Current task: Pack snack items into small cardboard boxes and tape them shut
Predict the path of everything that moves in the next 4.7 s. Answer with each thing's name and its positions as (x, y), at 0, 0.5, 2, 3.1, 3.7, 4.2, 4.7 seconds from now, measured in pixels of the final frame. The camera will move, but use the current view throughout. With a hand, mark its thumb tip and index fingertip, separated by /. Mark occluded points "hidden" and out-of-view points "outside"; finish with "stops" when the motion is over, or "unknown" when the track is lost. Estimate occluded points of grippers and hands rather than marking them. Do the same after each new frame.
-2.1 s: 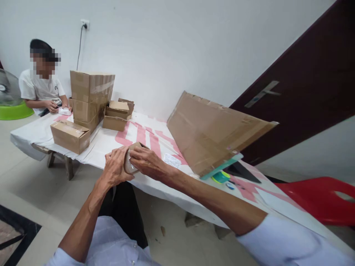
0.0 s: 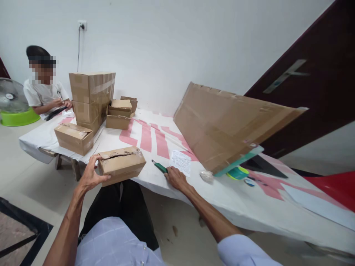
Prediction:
small cardboard box: (122, 165) (120, 167) (120, 159) (125, 165) (129, 159) (129, 157) (136, 158)
green utility knife: (161, 168) (122, 157) (172, 168) stops
red snack packet: hidden hidden (125, 162) (123, 169) (127, 161) (132, 146) (135, 134)
right hand: (166, 173)/(166, 173) (124, 155)/(127, 158) (134, 175)/(135, 176) (130, 170)/(129, 166) (135, 164)/(135, 162) (143, 149)/(140, 150) (143, 127)/(136, 135)

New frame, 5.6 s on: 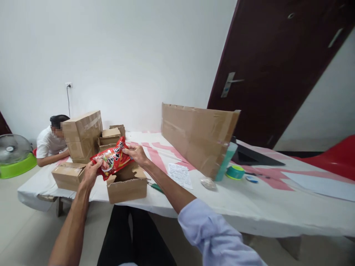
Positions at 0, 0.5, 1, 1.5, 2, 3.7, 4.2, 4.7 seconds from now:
green utility knife: (157, 188) (157, 188) (157, 188) (157, 188) (157, 188) (162, 189) (163, 195) (164, 196)
red snack packet: (112, 158) (114, 154) (114, 160) (113, 137) (113, 134) hidden (113, 155) (116, 152)
left hand: (104, 159)/(102, 161) (108, 160)/(105, 160) (112, 167)/(107, 171) (109, 151)/(105, 154) (109, 149)/(106, 153) unknown
right hand: (121, 150)/(123, 150) (117, 153)/(117, 154) (117, 156)/(119, 157) (120, 138)/(119, 135) (122, 136)/(120, 133) (159, 184)/(159, 184) (163, 191)/(162, 188) (163, 190)/(162, 187)

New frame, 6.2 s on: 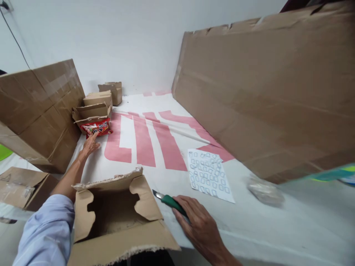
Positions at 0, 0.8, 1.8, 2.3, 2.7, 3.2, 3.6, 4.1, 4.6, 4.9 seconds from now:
small cardboard box: (116, 218) (116, 218) (124, 238) (103, 186) (91, 145) (91, 141) (89, 131) (87, 139) stops
small cardboard box: (25, 189) (25, 189) (25, 189) (25, 189) (25, 189) (25, 189) (25, 189) (25, 189) (40, 190) (49, 190)
green utility knife: (172, 203) (174, 203) (186, 212) (173, 203) (173, 201) (175, 201) (175, 199) (175, 203) (171, 197) (169, 195)
left hand: (100, 143)/(100, 133) (81, 158)/(86, 150) (93, 253)/(89, 203) (84, 206)/(83, 173) (82, 162)/(76, 152) (105, 154)/(101, 151) (101, 143)/(98, 140) (78, 187)/(74, 171) unknown
right hand: (175, 208)/(171, 199) (178, 208)/(174, 199) (182, 213)/(177, 202) (179, 210)/(175, 201) (180, 208)/(176, 200) (181, 207)/(177, 199) (181, 206)/(177, 198) (180, 209)/(177, 202) (177, 204)/(174, 197) (175, 203)/(172, 196)

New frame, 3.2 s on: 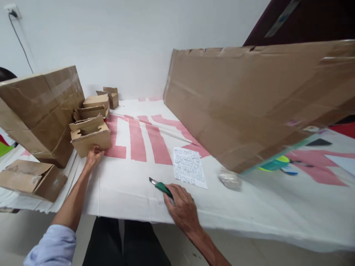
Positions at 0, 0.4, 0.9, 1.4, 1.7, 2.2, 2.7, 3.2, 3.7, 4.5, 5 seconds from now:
small cardboard box: (92, 138) (90, 129) (87, 137) stops
small cardboard box: (32, 180) (32, 180) (32, 180) (43, 183) (49, 184) (102, 190) (109, 195) (117, 204) (120, 205) (119, 205) (126, 212)
green utility knife: (162, 188) (162, 186) (162, 191) (160, 189) (159, 189) (157, 190) (158, 189) (161, 192) (162, 193) (166, 192) (169, 196)
left hand: (103, 151)/(100, 148) (99, 141)/(97, 139) (82, 174)/(78, 160) unknown

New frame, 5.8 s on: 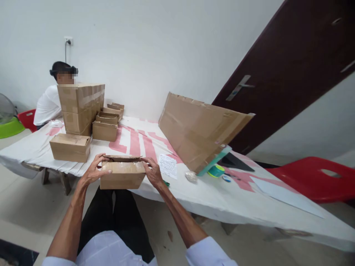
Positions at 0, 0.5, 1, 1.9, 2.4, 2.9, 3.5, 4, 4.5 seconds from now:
left hand: (112, 171)/(110, 163) (110, 171)/(109, 162) (110, 174)/(109, 161) (106, 173)/(104, 152) unknown
right hand: (144, 161)/(140, 159) (141, 163)/(137, 164) (142, 166)/(141, 166) (140, 183)/(141, 186) (139, 181)/(137, 179) (150, 181)/(149, 179) (123, 180)/(120, 183) stops

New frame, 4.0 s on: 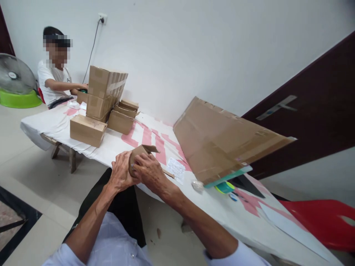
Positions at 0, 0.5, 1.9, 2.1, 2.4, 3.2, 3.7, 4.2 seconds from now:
small cardboard box: (141, 160) (142, 160) (137, 159) (134, 157) (128, 157) stops
small white sticker: hidden hidden (151, 152) (186, 153) (202, 177) hidden hidden hidden
left hand: (139, 179)/(133, 152) (141, 179)/(133, 151) (133, 173)/(125, 148) (123, 168)/(115, 145) (116, 166)/(110, 144) (118, 167)/(111, 145) (117, 166)/(111, 144) (118, 164)/(108, 141)
right hand: (134, 168)/(134, 172) (134, 168)/(133, 171) (154, 150)/(151, 156) (190, 152)/(185, 156) (204, 173)/(200, 178) (183, 172)/(179, 173) (180, 173)/(177, 176) (185, 177)/(180, 173)

